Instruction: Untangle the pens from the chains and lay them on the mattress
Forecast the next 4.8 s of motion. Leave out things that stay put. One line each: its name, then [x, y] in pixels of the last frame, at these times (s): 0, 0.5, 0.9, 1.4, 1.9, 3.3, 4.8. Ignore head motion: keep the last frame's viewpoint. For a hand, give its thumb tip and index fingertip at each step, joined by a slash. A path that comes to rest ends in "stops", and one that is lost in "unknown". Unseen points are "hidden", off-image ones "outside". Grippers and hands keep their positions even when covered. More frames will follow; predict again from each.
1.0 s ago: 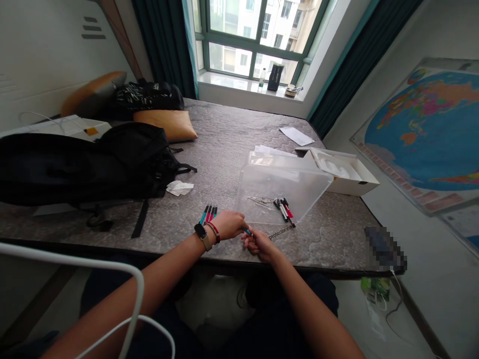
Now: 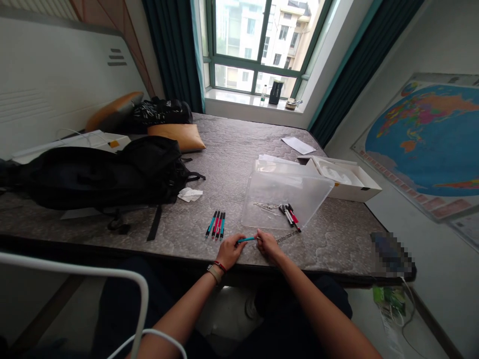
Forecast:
teal pen barrel: [246, 240] [245, 239] [246, 238] [244, 238] [240, 236] [235, 233] [240, 207]
left hand: [246, 241]/[246, 239] [245, 242]/[246, 239] [244, 241]/[246, 238] [244, 241]/[246, 238] [241, 238]/[242, 237] [238, 234]/[243, 237] [243, 209]/[250, 206]
right hand: [257, 228]/[254, 237] [255, 229]/[253, 239] [254, 227]/[249, 237] [249, 225]/[244, 237] unknown

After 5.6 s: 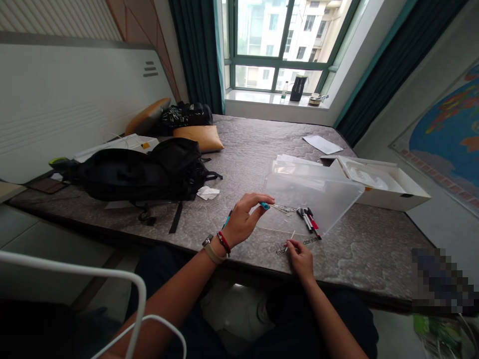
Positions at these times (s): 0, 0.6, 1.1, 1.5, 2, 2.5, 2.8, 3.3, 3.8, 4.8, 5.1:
teal pen barrel: [264, 205] [256, 233] stops
thin pen refill: [292, 236] [266, 229] [265, 230] [265, 234] hidden hidden hidden hidden hidden hidden hidden
left hand: [267, 207]/[274, 205] [261, 234]/[264, 232] [261, 234]/[264, 233] [262, 236]/[265, 233] [262, 235]/[265, 235] [260, 233]/[263, 235] [260, 234]/[263, 235] [261, 235]/[263, 239] [262, 236]/[265, 238] stops
right hand: [288, 243]/[287, 241] [274, 232]/[271, 231] [272, 233]/[270, 232] [264, 237]/[266, 226] [295, 210]/[293, 210] [297, 207]/[297, 207] [285, 222]/[286, 218] [273, 224]/[270, 222] [267, 230]/[267, 226] [261, 229]/[263, 224] [261, 232]/[262, 225]

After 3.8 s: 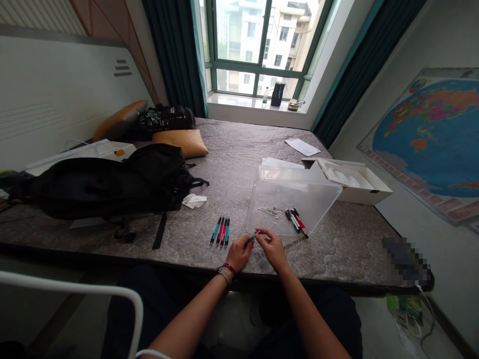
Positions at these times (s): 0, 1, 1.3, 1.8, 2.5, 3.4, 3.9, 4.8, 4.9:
black pen grip: hidden hidden hidden hidden hidden [277, 217] [257, 234] [253, 238] [253, 235]
right hand: [258, 235]/[258, 231] [252, 235]/[254, 229] [252, 238]/[252, 230] [279, 210]/[277, 209] [282, 212]/[279, 209] [275, 221]/[276, 218] [261, 233]/[259, 230] [258, 230]/[257, 226] [268, 217]/[267, 214]

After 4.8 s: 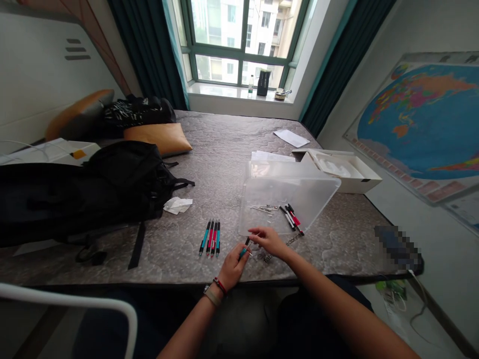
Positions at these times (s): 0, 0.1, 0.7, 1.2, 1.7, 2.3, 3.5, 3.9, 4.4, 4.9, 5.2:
black pen grip: [247, 242] [246, 240] [243, 237] [244, 239] [251, 244] [250, 243] [251, 246] [251, 247] [250, 245] [263, 248] [264, 247]
right hand: [252, 232]/[250, 228] [262, 216]/[260, 213] [268, 209]/[268, 211] [266, 209]/[266, 210] [254, 237]/[253, 239] [249, 237]/[254, 242] [251, 240]/[256, 246] [247, 239]/[259, 248] [253, 242]/[250, 241] [272, 248]/[267, 243] [272, 247]/[267, 241]

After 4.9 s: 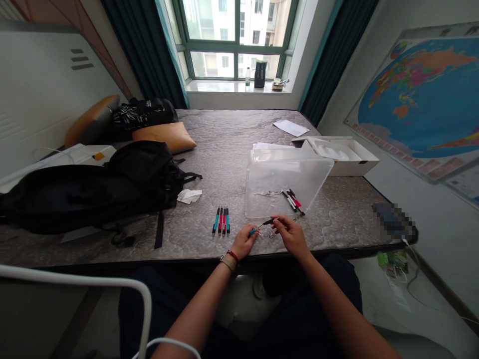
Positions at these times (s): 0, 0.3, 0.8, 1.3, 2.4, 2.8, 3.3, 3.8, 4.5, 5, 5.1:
teal pen barrel: [253, 231] [253, 231] [252, 232] [250, 232] [250, 229] [251, 228] [251, 227] [245, 223] stops
black pen grip: [267, 222] [268, 222] [258, 227] [253, 227] [255, 220] [255, 218] [254, 216] [245, 212] [237, 214] stops
red pen barrel: [296, 202] [296, 202] [296, 202] [296, 202] [296, 202] [296, 202] [296, 202] [296, 202] [296, 202] [286, 199] [284, 198]
white pen barrel: [290, 202] [290, 202] [290, 202] [290, 202] [290, 202] [290, 202] [290, 202] [290, 202] [290, 202] [280, 202] [278, 202]
left hand: [258, 232]/[261, 231] [258, 232]/[260, 232] [258, 233]/[261, 231] [257, 232]/[259, 228] [256, 229]/[258, 227] [257, 229]/[259, 222] [258, 229]/[259, 225] [254, 224]/[254, 225] [246, 222]/[254, 223] [249, 222]/[255, 224] [252, 223]/[255, 226]
right hand: [275, 221]/[270, 218] [274, 220]/[270, 217] [263, 227]/[259, 225] [255, 223]/[257, 224] [253, 219]/[251, 214] [253, 221]/[252, 218] [253, 220]/[256, 215] [252, 220]/[252, 216] [267, 207]/[266, 206] [278, 206]/[284, 197] [274, 207]/[277, 198]

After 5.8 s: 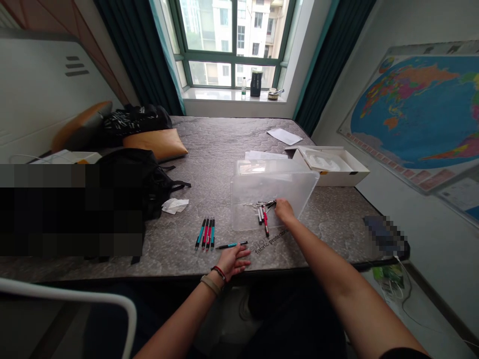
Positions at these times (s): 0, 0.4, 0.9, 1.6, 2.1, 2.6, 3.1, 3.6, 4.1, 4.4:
teal pen barrel: [232, 245] [238, 240] stops
left hand: [241, 242]/[247, 248] [242, 246]/[244, 237] [238, 243]/[240, 239] stops
right hand: [279, 206]/[274, 203] [282, 204]/[279, 201] [277, 202]/[275, 202] [279, 204]/[276, 202] [278, 206]/[276, 203] [275, 205]/[275, 206] [257, 236]/[256, 235] [249, 239]/[248, 237] [248, 239]/[247, 245] [248, 237]/[247, 244]

